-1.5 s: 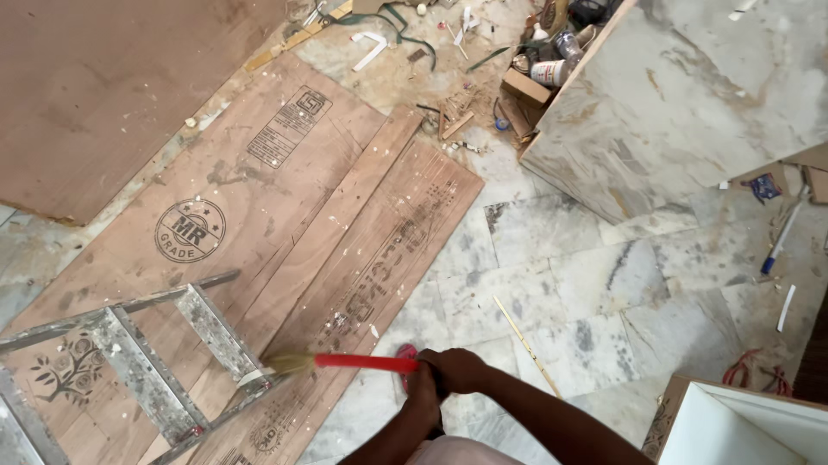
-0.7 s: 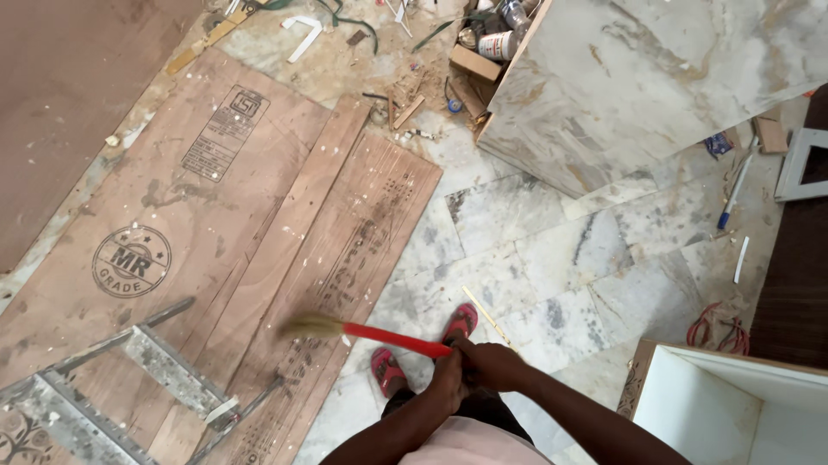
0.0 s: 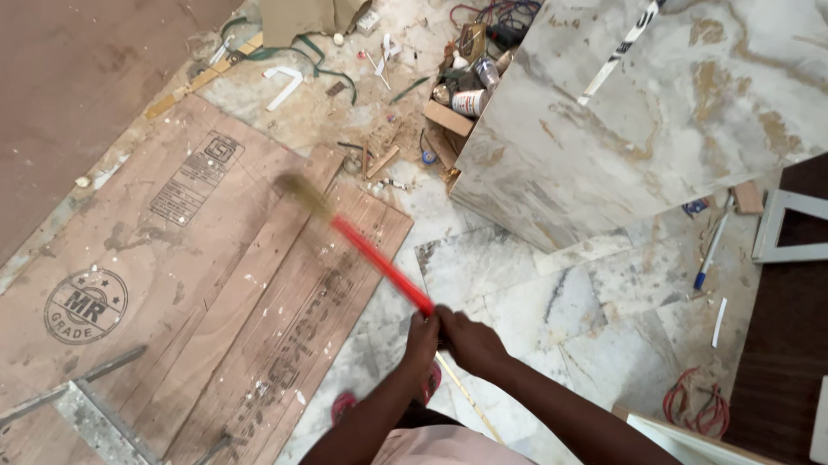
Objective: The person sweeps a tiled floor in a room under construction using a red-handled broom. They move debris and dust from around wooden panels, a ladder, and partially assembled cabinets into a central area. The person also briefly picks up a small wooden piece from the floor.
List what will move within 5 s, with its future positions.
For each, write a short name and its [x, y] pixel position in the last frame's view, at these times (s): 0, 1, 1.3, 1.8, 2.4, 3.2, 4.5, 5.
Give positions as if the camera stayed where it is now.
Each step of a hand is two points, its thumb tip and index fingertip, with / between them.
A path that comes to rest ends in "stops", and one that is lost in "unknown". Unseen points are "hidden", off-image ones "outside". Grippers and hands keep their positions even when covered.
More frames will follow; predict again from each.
red-handled grass broom: [366, 248] [421, 250] [424, 253] [426, 277] [480, 370] [448, 278] [606, 339] [645, 379]
left hand: [434, 311]/[439, 315] [445, 308]/[440, 319] [472, 336]/[472, 348] [466, 331]/[464, 350] [506, 422]/[509, 440] [474, 361]/[473, 379] [570, 369]/[555, 364] [595, 381]/[582, 375]
right hand: [446, 337]/[439, 311] [438, 326]/[450, 315] [468, 367]/[482, 329] [461, 363]/[471, 345] [489, 458]/[502, 436] [486, 415]/[486, 376] [565, 424]/[569, 423] [615, 369]/[604, 365]

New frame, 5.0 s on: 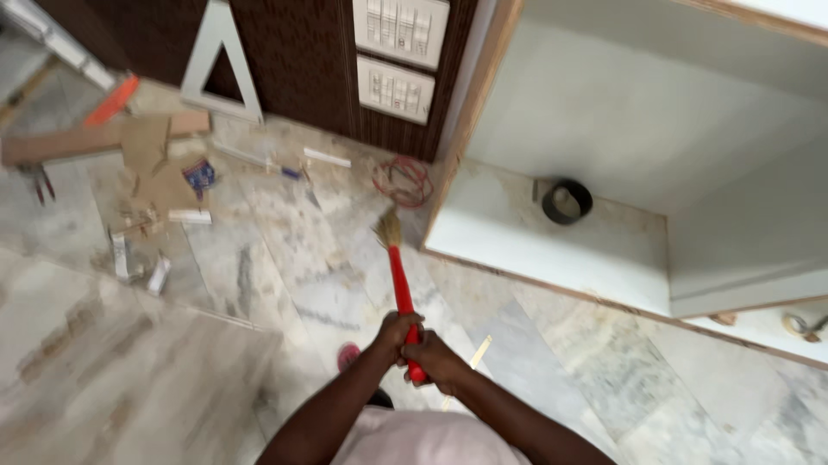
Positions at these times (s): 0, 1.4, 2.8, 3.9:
red-handled grass broom: [401, 287] [400, 310] [443, 297] [427, 291]
left hand: [419, 316]/[418, 325] [449, 371]/[447, 381] [426, 343]/[422, 348] [399, 349]/[400, 350]
right hand: [402, 349]/[403, 347] outside/[437, 441] [440, 363]/[446, 349] [407, 351]/[418, 336]

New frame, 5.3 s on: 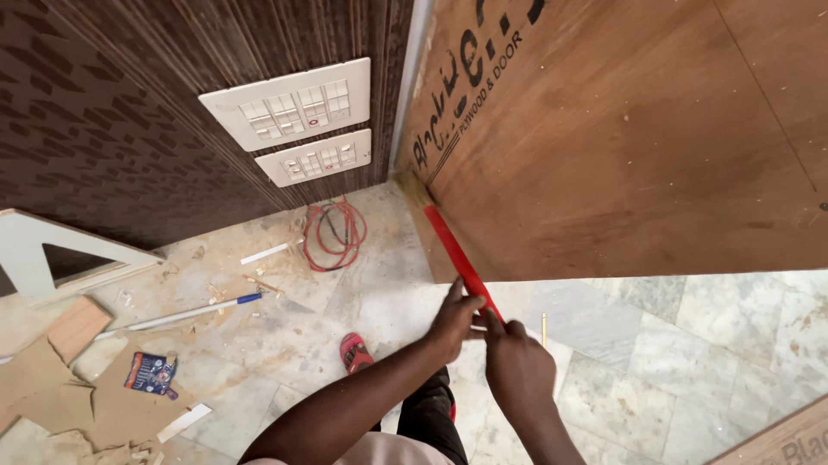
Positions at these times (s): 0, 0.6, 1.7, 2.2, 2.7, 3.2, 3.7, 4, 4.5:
red-handled grass broom: [453, 249] [454, 281] [418, 254] [424, 268] [417, 256] [393, 285] [379, 329] [433, 313] [376, 322]
left hand: [481, 300]/[472, 279] [497, 337]/[490, 323] [451, 293]/[458, 291] [461, 303]/[467, 304] [449, 308]/[454, 307] [426, 337]/[416, 325] [491, 409]/[480, 406] [463, 372]/[464, 386] [474, 396]/[469, 400]
right hand: [499, 340]/[488, 311] [516, 373]/[502, 346] [454, 320]/[452, 314] [468, 338]/[464, 332] [450, 331]/[450, 324] [419, 374]/[425, 365] [492, 438]/[490, 419] [462, 412]/[462, 390] [486, 437]/[481, 412]

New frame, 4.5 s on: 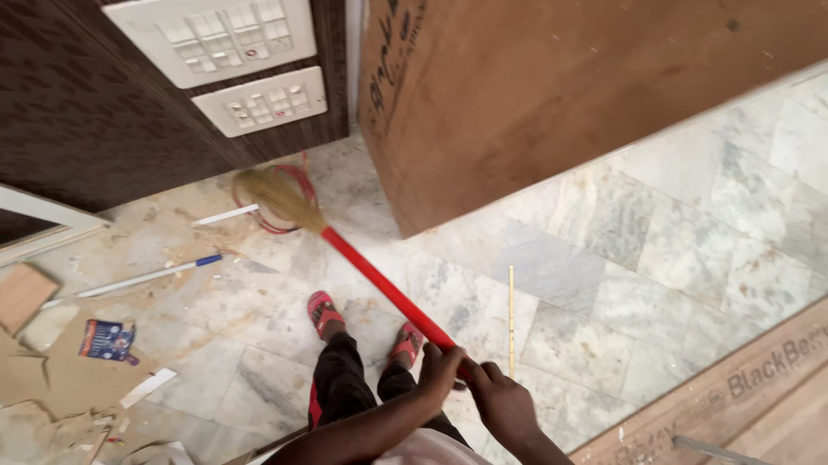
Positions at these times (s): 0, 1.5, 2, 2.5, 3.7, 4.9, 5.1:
red-handled grass broom: [362, 267] [508, 334] [406, 309] [383, 308] [396, 293] [392, 295] [390, 305]
left hand: [461, 348]/[455, 352] [546, 366]/[547, 393] [446, 348]/[459, 341] [465, 340]/[474, 321] [473, 328]/[467, 311] [472, 329]/[467, 316] [472, 335]/[468, 317]
right hand: [473, 387]/[468, 362] [565, 421]/[568, 396] [468, 372]/[469, 356] [485, 346]/[484, 325] [481, 322]/[477, 312] [480, 330]/[478, 316] [483, 331]/[479, 320]

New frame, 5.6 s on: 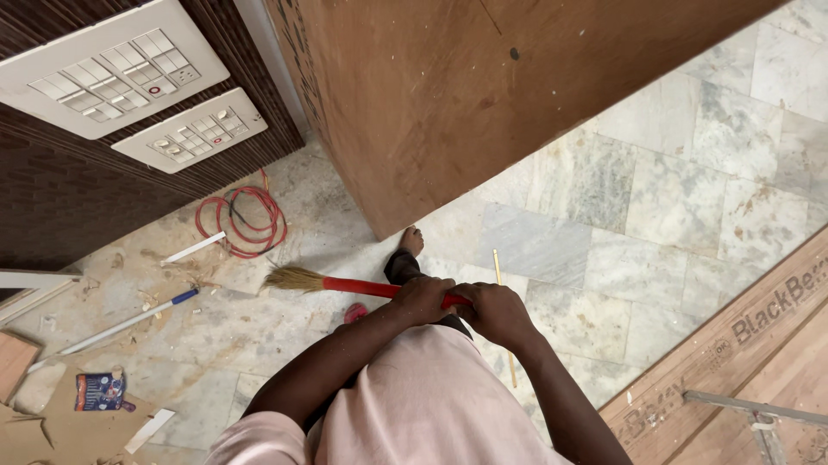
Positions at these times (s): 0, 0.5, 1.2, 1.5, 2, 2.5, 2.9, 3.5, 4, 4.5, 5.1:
red-handled grass broom: [365, 288] [365, 281] [365, 306] [403, 319] [534, 292] [350, 307] [427, 314] [304, 333] [380, 273] [318, 325] [364, 302]
left hand: [455, 313]/[448, 297] [454, 308]/[448, 294] [452, 322]/[449, 309] [526, 375]/[530, 359] [600, 384]/[610, 375] [432, 342]/[435, 335] [529, 378]/[534, 370] [406, 352]/[409, 332] [456, 341]/[460, 339] [427, 348]/[426, 329] [418, 336]/[417, 327]
right hand: [455, 310]/[452, 299] [454, 307]/[452, 298] [449, 326]/[451, 314] [528, 373]/[529, 352] [597, 394]/[608, 384] [439, 359]/[439, 341] [540, 394]/[542, 366] [415, 358]/[416, 335] [460, 368]/[462, 355] [434, 355]/[430, 337] [419, 349]/[416, 340]

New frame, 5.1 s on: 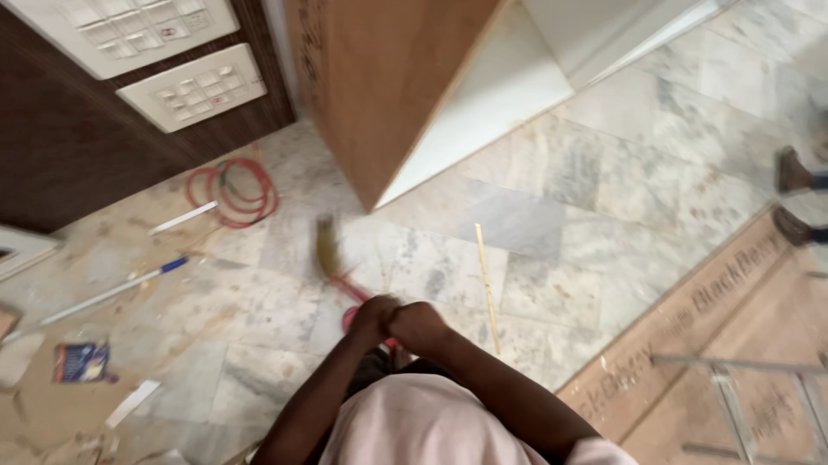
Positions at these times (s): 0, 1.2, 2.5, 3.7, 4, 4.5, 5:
red-handled grass broom: [348, 288] [520, 280] [483, 247] [579, 196] [676, 282] [653, 250] [710, 328]
left hand: [401, 323]/[401, 314] [525, 360]/[527, 355] [506, 335]/[512, 328] [575, 267]/[585, 261] [612, 249]/[617, 244] [624, 225]/[618, 217] [656, 231]/[649, 224]
right hand: [402, 333]/[399, 325] [516, 366]/[522, 361] [516, 336]/[534, 325] [587, 273]/[584, 272] [650, 300]/[644, 299] [640, 319]/[638, 315] [653, 343]/[650, 339]

